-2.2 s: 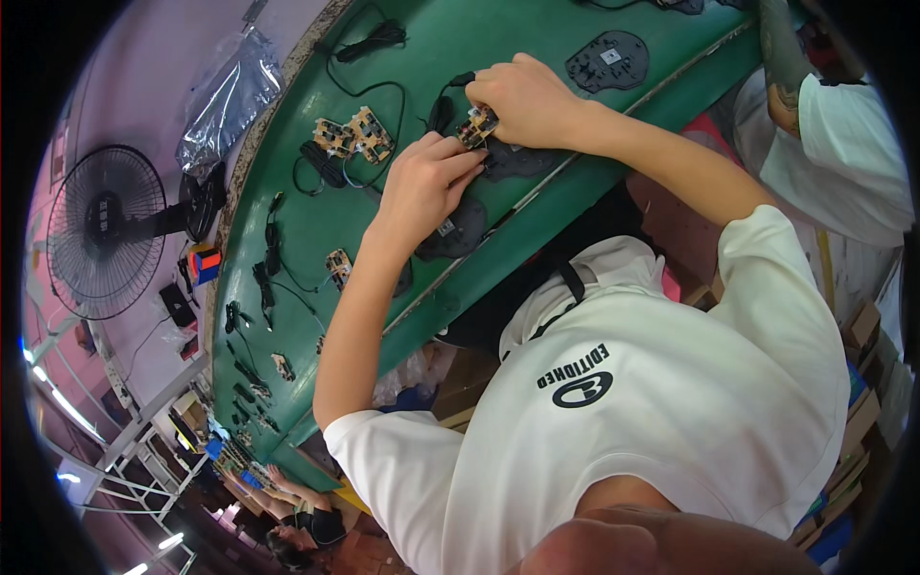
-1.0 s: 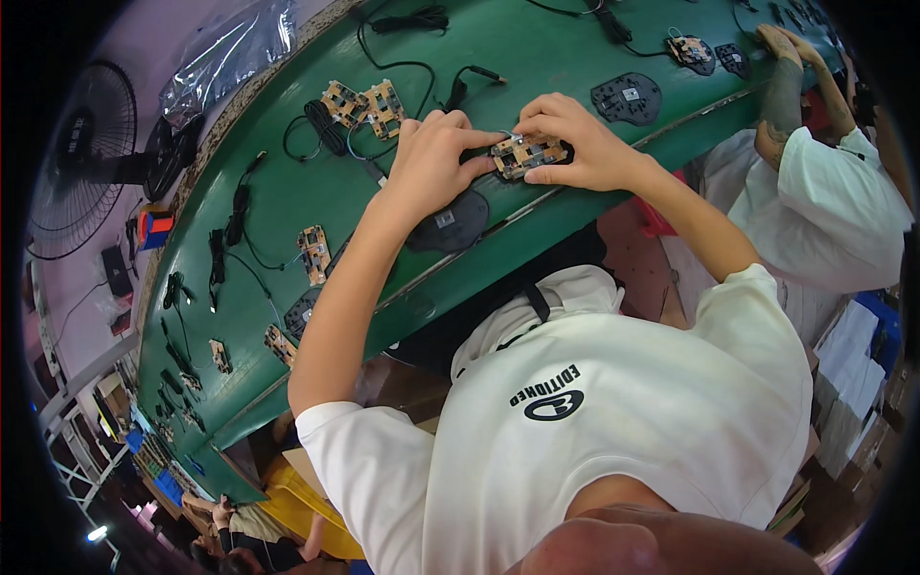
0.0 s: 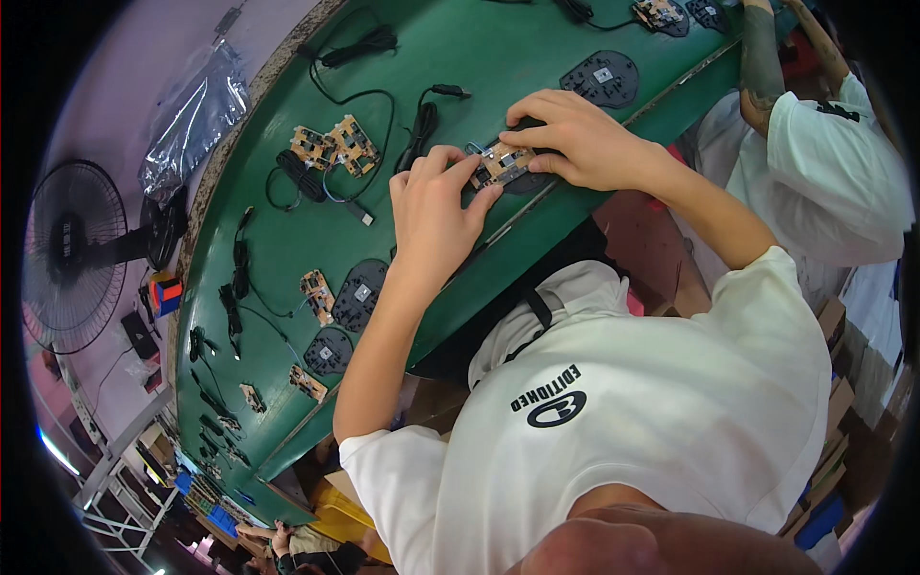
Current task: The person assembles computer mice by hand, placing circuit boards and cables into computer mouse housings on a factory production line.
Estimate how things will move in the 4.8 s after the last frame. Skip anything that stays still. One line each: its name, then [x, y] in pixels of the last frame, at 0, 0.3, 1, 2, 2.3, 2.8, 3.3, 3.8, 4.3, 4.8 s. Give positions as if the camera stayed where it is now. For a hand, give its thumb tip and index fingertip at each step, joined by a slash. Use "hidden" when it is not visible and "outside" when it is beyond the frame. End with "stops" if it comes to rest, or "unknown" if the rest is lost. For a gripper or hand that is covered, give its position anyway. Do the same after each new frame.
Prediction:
tan circuit board with cable: [502, 164] [503, 163] [503, 159] [507, 155] [509, 152] [516, 145] [520, 141] [523, 136] [523, 128] [524, 114]
black mouse base: [523, 172] [524, 171] [525, 168] [527, 165] [530, 163] [538, 157] [540, 151] [541, 145] [546, 134] [539, 113]
left hand: [494, 191]/[476, 160] [498, 190]/[479, 161] [497, 188]/[482, 159] [501, 180]/[488, 154] [504, 177]/[491, 151] [509, 174]/[493, 147] [514, 167]/[498, 140] [516, 162]/[499, 134] [525, 160]/[495, 123] [492, 155]/[488, 134]
right hand: [538, 165]/[509, 139] [538, 165]/[511, 140] [529, 150]/[516, 137] [524, 143]/[517, 133] [533, 138]/[523, 123] [539, 132]/[526, 115] [545, 129]/[529, 104] [559, 135]/[530, 115] [563, 126]/[532, 90] [569, 121]/[555, 88]

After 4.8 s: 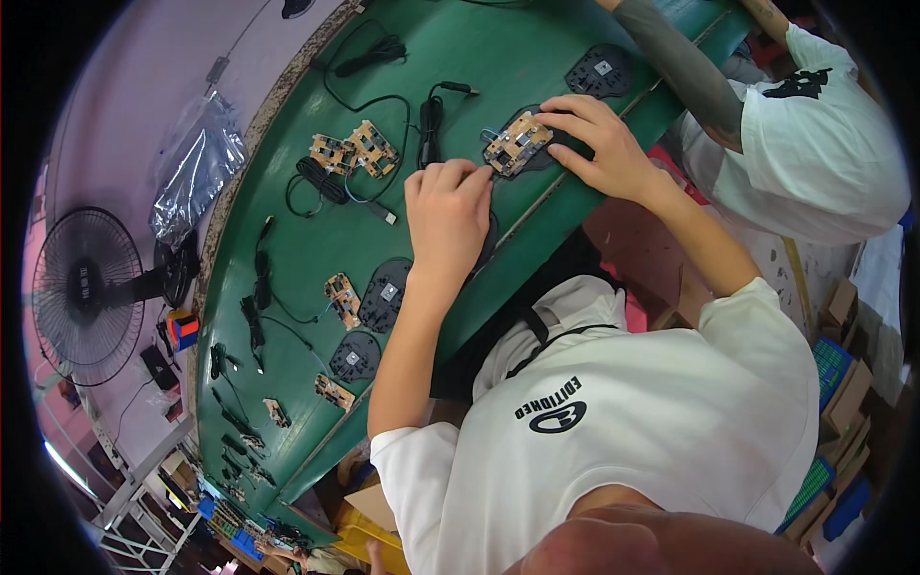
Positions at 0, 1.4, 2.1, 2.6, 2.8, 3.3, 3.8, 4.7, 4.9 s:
tan circuit board with cable: [517, 144] hidden hidden [494, 127] stops
black mouse base: [530, 141] hidden hidden [507, 123] stops
black mouse base: hidden hidden hidden hidden hidden [485, 574] [197, 384] [286, 440] [281, 432]
left hand: [487, 186]/[482, 166] [474, 520]/[449, 535] [474, 514]/[472, 511] [446, 508]/[453, 496] [450, 507]/[454, 495] outside [176, 370]/[182, 372] [281, 425]/[278, 432] [290, 422]/[301, 445]
right hand: [557, 145]/[542, 115] [454, 321]/[450, 328] [442, 328]/[439, 329] [458, 332]/[454, 331] [459, 333]/[458, 331] [457, 325]/[450, 322] [473, 296]/[454, 285] [467, 326]/[463, 320] [480, 346]/[475, 340]

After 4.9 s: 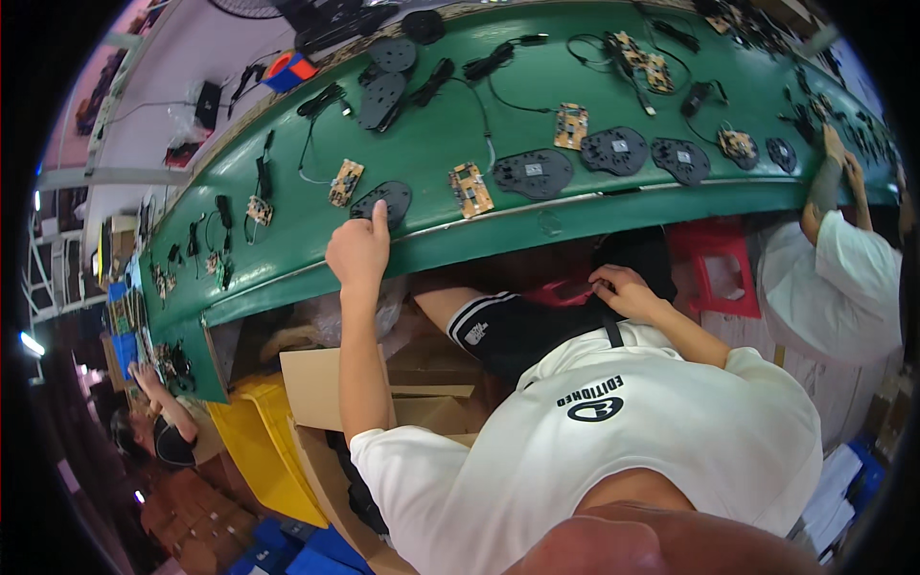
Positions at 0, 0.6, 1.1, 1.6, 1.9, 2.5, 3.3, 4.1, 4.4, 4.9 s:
tan circuit board with cable: [571, 125] [582, 125] [548, 80] [571, 70] stops
tan circuit board with cable: [469, 188] [474, 184] [441, 115] [453, 112] stops
black mouse base: [382, 204] [389, 204] [389, 204] [399, 214] [401, 215] [396, 223] [400, 210] [395, 214] stops
left hand: [384, 213]/[370, 243] [464, 201]/[441, 176] [434, 129]/[419, 121] [394, 217]/[368, 210] [397, 223]/[372, 214] [389, 231]/[368, 221] [389, 215]/[369, 205] [421, 207]/[376, 186] stops
right hand: [598, 288]/[594, 282] [591, 126]/[591, 103] [543, 79]/[542, 61] outside outside outside outside [407, 203]/[402, 197] [412, 197]/[411, 191] [414, 202]/[420, 191]

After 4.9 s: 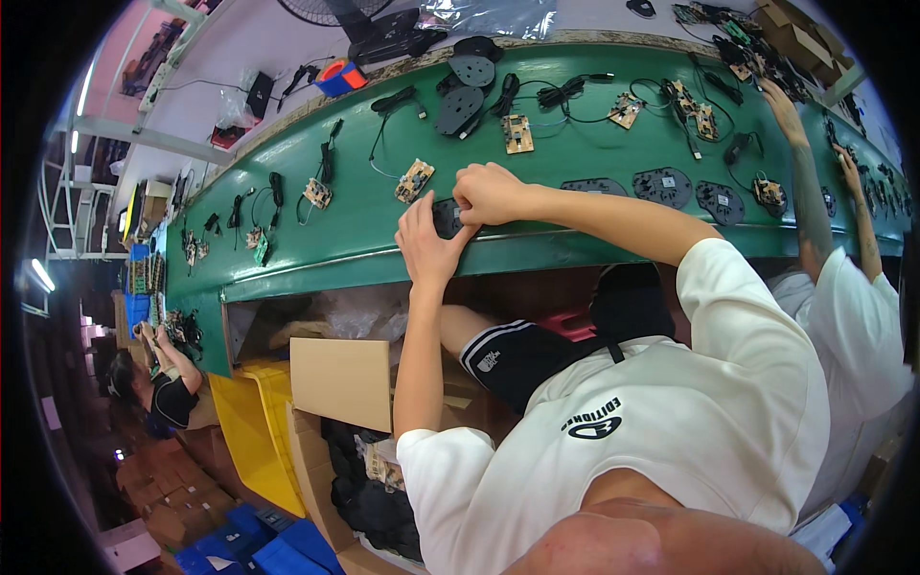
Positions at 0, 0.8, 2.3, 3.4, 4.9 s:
black mouse base: [448, 217] [472, 216] stops
black mouse base: [459, 109] [426, 122] [357, 228] stops
black mouse base: [473, 69] [473, 69] [473, 69] [473, 69] [298, 253]
left hand: [475, 223]/[431, 194] [418, 131]/[407, 120] [352, 225]/[351, 211] [341, 229]/[331, 217] [294, 253]/[275, 262]
right hand: [467, 216]/[474, 207] [592, 39]/[583, 28] [367, 221]/[370, 214] [584, 23]/[589, 17] [567, 155]/[574, 150]

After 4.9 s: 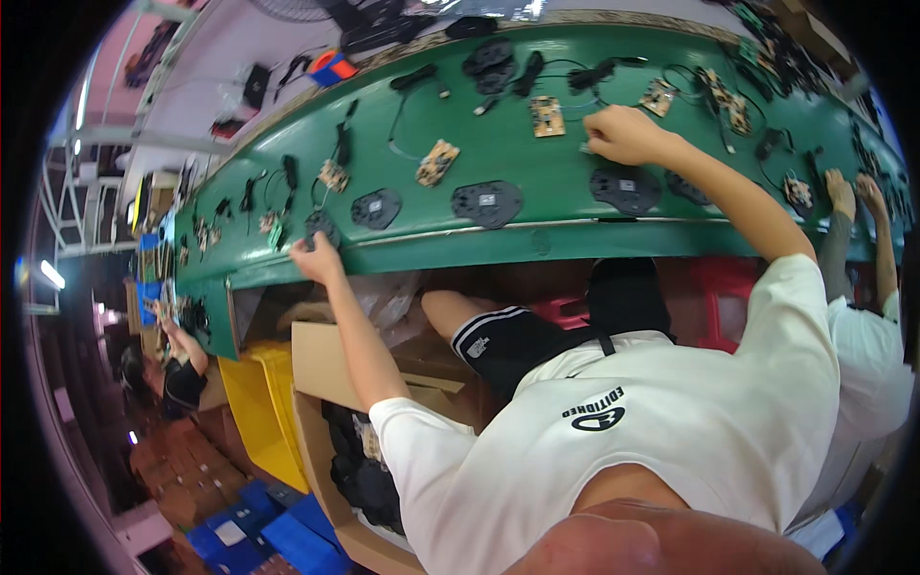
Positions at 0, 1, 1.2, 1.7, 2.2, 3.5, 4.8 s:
black mouse base: [321, 230] [340, 212] [338, 214] [337, 217] [344, 211] stops
black mouse base: [489, 62] [489, 62] [489, 62] [489, 62] [489, 62] [286, 230] [315, 219]
left hand: [316, 229]/[298, 238] [369, 210]/[315, 204] [365, 215]/[312, 209] [367, 213]/[313, 209] [363, 187]/[314, 175] [280, 224]/[275, 228] [309, 223]/[294, 220]
right hand: [592, 143]/[601, 138] [339, 205]/[344, 201] [351, 207]/[353, 203] [348, 207]/[351, 202] [444, 136]/[440, 119] [488, 3]/outside [307, 203]/[300, 203]

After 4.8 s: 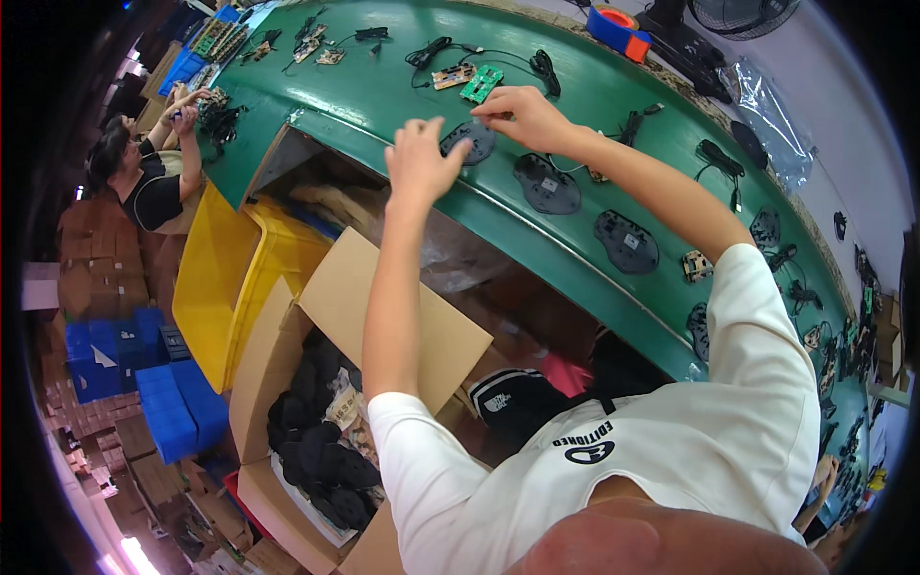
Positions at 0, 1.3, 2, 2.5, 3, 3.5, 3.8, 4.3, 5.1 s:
black mouse base: [469, 142] [452, 138] [447, 145] stops
black mouse base: [749, 144] [749, 144] [749, 144] [727, 130] [466, 111] [371, 115] [381, 115] [382, 117] [390, 112]
left hand: [459, 141]/[439, 120] [429, 131]/[430, 117] [714, 136]/[715, 115] [737, 155]/[732, 132] [435, 82]/[438, 72] [354, 105]/[348, 93] [382, 123]/[374, 107] [409, 126]/[372, 116] [416, 121]/[372, 117]
right hand: [485, 121]/[474, 112] [456, 140]/[453, 135] [805, 202]/[803, 199] [797, 186]/[798, 179] [787, 166]/[785, 162] [724, 138]/[719, 126] [435, 127]/[447, 120] [386, 107]/[383, 100] [378, 98]/[392, 91]

